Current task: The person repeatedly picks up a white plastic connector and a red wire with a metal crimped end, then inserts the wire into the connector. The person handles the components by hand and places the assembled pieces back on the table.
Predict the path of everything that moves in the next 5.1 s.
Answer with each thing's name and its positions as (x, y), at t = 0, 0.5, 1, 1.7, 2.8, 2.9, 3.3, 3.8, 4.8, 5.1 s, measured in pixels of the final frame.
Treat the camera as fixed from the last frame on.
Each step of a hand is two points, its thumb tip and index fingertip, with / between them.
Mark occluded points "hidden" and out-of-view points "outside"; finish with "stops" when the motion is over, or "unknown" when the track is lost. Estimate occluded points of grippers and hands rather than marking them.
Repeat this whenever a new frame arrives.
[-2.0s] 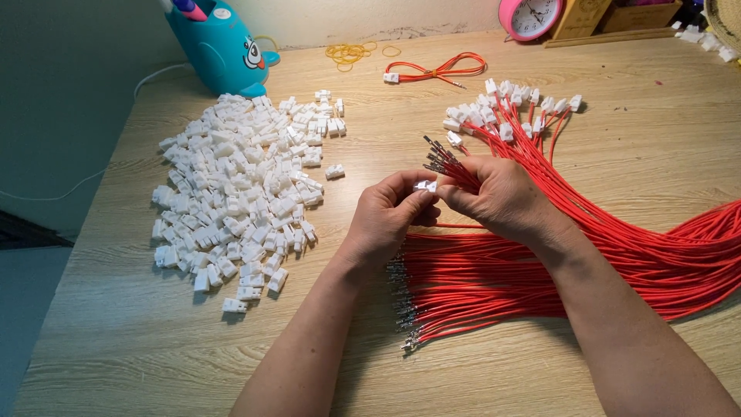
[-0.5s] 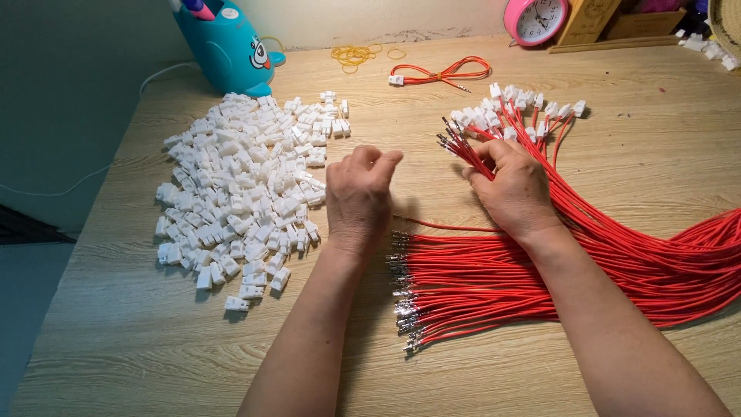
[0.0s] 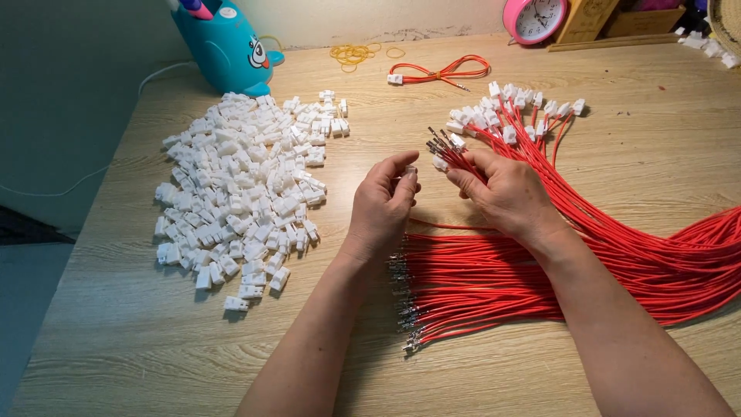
bunch of red wires with crimped ends: (459, 160) (451, 175) (455, 169) (471, 159) (465, 170) stops
white plastic connector: (410, 171) hidden hidden (409, 179) (422, 185) stops
left hand: (409, 176)/(417, 155) (409, 172)/(416, 163) (417, 177)/(421, 173) (415, 184)/(416, 150) (427, 193)/(425, 156) (425, 191)/(423, 160) (428, 189)/(426, 169) (428, 189)/(429, 171) (427, 189)/(423, 165) (429, 187)/(428, 172)
right hand: (449, 171)/(451, 173) (444, 187)/(444, 190) (444, 180)/(442, 185) (439, 174)/(444, 180) (443, 190)/(445, 191) (444, 186)/(445, 188) stops

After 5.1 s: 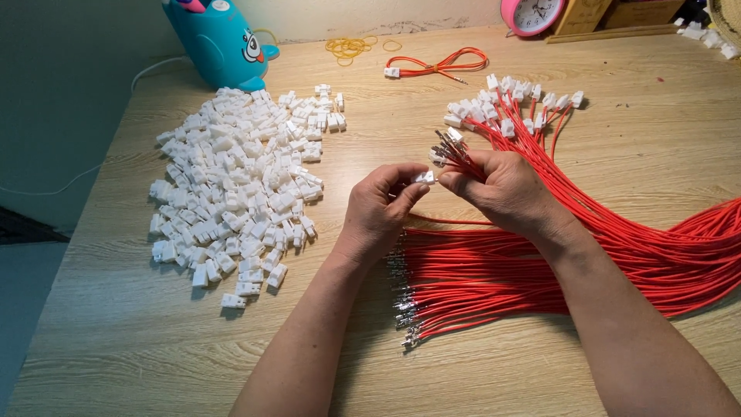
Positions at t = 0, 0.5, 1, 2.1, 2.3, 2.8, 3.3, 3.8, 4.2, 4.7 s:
bunch of red wires with crimped ends: (462, 162) (462, 163) (464, 160) (462, 163) (459, 163) (456, 162) (437, 177) (474, 140) (480, 131) (469, 145)
white plastic connector: (438, 158) (437, 156) (436, 158) (436, 155) (434, 157) (434, 157) (433, 157) (486, 125) hidden hidden
left hand: (427, 182)/(425, 167) (425, 182)/(424, 167) (428, 183)/(424, 170) (427, 181)/(426, 168) (421, 180)/(420, 166) (414, 180)/(413, 167) (327, 157)/(335, 151) (327, 168)/(322, 160) (335, 115)/(341, 119) (350, 122)/(341, 115)
right hand: (443, 178)/(441, 179) (443, 179)/(441, 179) (442, 174)/(440, 170) (438, 179)/(436, 176) (442, 178)/(442, 178) (435, 170)/(438, 166) (438, 189)/(439, 189) (472, 159)/(491, 160) (480, 153)/(488, 144) (464, 160)/(463, 153)

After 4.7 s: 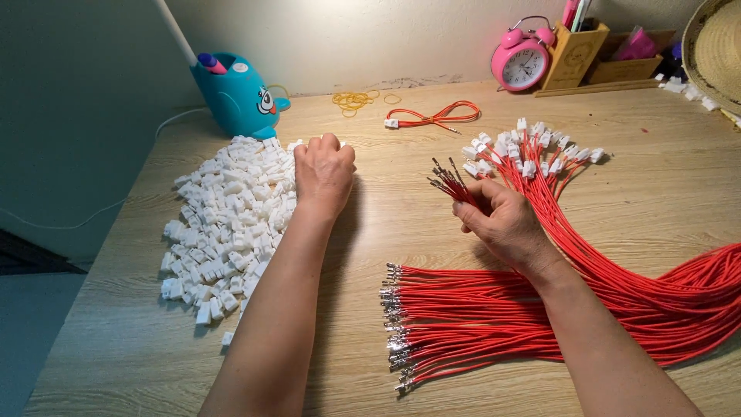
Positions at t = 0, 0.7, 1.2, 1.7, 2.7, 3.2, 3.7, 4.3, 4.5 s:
bunch of red wires with crimped ends: (460, 192) (443, 214) (452, 209) (462, 201) (461, 206) (456, 208) stops
left hand: (352, 167)/(344, 161) (418, 209)/(424, 211) (415, 213)/(421, 213) (400, 214)/(407, 195) (413, 223)/(410, 193) (414, 222)/(410, 193) (417, 224)/(416, 196) (419, 222)/(417, 198) (420, 223)/(421, 205)
right hand: (456, 206)/(455, 199) (437, 223)/(439, 228) (429, 221)/(440, 228) (436, 215)/(442, 217) (440, 220)/(444, 218) (436, 218)/(441, 222) (438, 222)/(443, 225) (434, 222)/(434, 220) (440, 223)/(440, 219)

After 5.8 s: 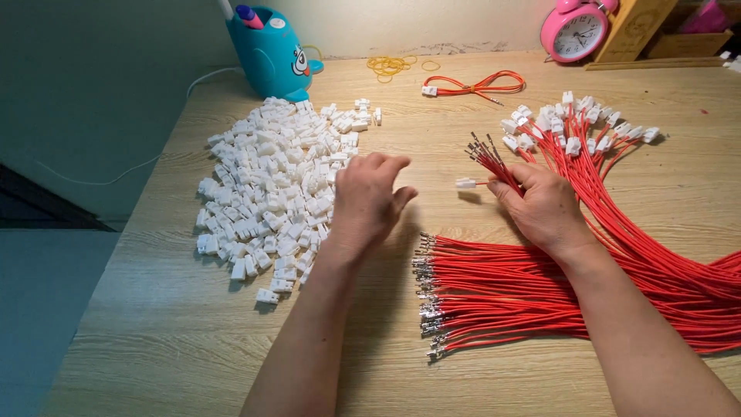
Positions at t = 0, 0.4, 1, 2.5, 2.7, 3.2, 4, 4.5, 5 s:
bunch of red wires with crimped ends: (499, 170) (511, 158) (492, 175) (493, 181) (496, 178) (501, 174) (506, 176) (503, 178) (499, 181)
white plastic connector: (465, 183) (471, 172) (492, 156) (492, 157) (493, 155) (491, 155) hidden hidden (494, 156)
white plastic connector: hidden (382, 207) (446, 192) hidden (444, 187) (446, 187) (449, 187) stops
left hand: (414, 192)/(408, 161) (378, 213)/(375, 196) (454, 200)/(442, 192) (453, 188)/(457, 188) (451, 190)/(454, 183) (439, 176)/(447, 173) (438, 172)/(451, 185) stops
right hand: (489, 182)/(492, 181) (503, 173)/(507, 172) (481, 185)/(480, 192) (469, 193)/(476, 190) (478, 188)/(482, 194) (476, 178)/(483, 189) (484, 188)/(482, 185) (484, 193)/(484, 190) (484, 197)/(483, 191)

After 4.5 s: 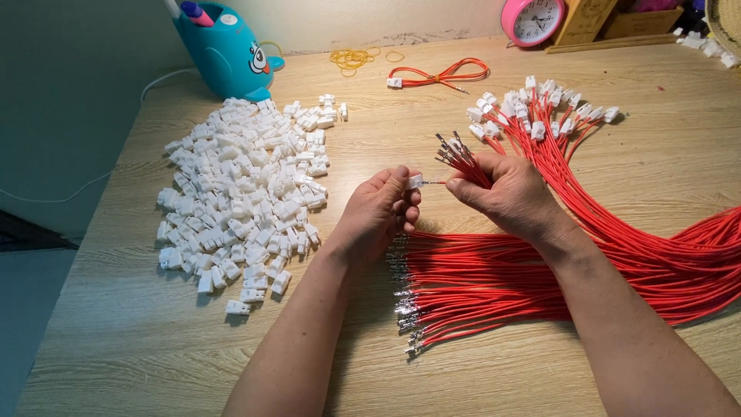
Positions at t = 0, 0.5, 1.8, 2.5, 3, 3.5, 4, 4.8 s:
bunch of red wires with crimped ends: (469, 168) (465, 171) (464, 169) (466, 169) (468, 170) (469, 170) (463, 173) (455, 174)
left hand: (404, 165)/(419, 178) (407, 166)/(420, 178) (420, 173)/(431, 170) (425, 175)/(431, 160) (429, 188)/(432, 169) stops
right hand: (451, 184)/(452, 180) (451, 188)/(450, 182) (447, 184)/(447, 183) (445, 187)/(445, 183) (444, 186)/(443, 182) (445, 186)/(444, 182) (441, 184)/(441, 183) (431, 185)/(436, 189)

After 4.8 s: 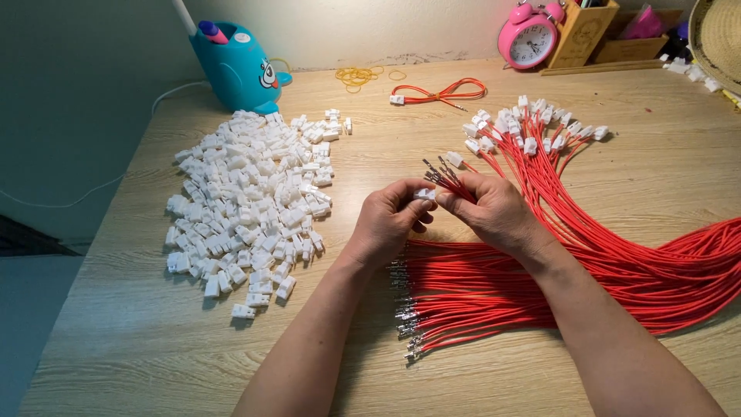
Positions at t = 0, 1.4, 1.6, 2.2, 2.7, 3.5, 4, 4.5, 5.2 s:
bunch of red wires with crimped ends: (456, 186) (474, 166) (457, 183) (459, 192) (461, 185) (469, 176) stops
white plastic connector: hidden hidden hidden (416, 187) (413, 192) (406, 202) (411, 188) (422, 195) (429, 199)
left hand: (431, 201)/(434, 186) (329, 195)/(338, 196) (401, 185)/(417, 169) (411, 181)/(419, 188) (415, 174)/(426, 182) (415, 178)/(418, 180) (412, 195)/(417, 172) (422, 201)/(428, 181) (424, 200)/(433, 186)
right hand: (434, 196)/(438, 200) (459, 174)/(461, 181) (444, 191)/(449, 196) (444, 199)/(447, 197) (439, 189)/(444, 191) (447, 181)/(456, 194) (444, 178)/(454, 194) (446, 194)/(456, 204) (437, 196)/(442, 199)

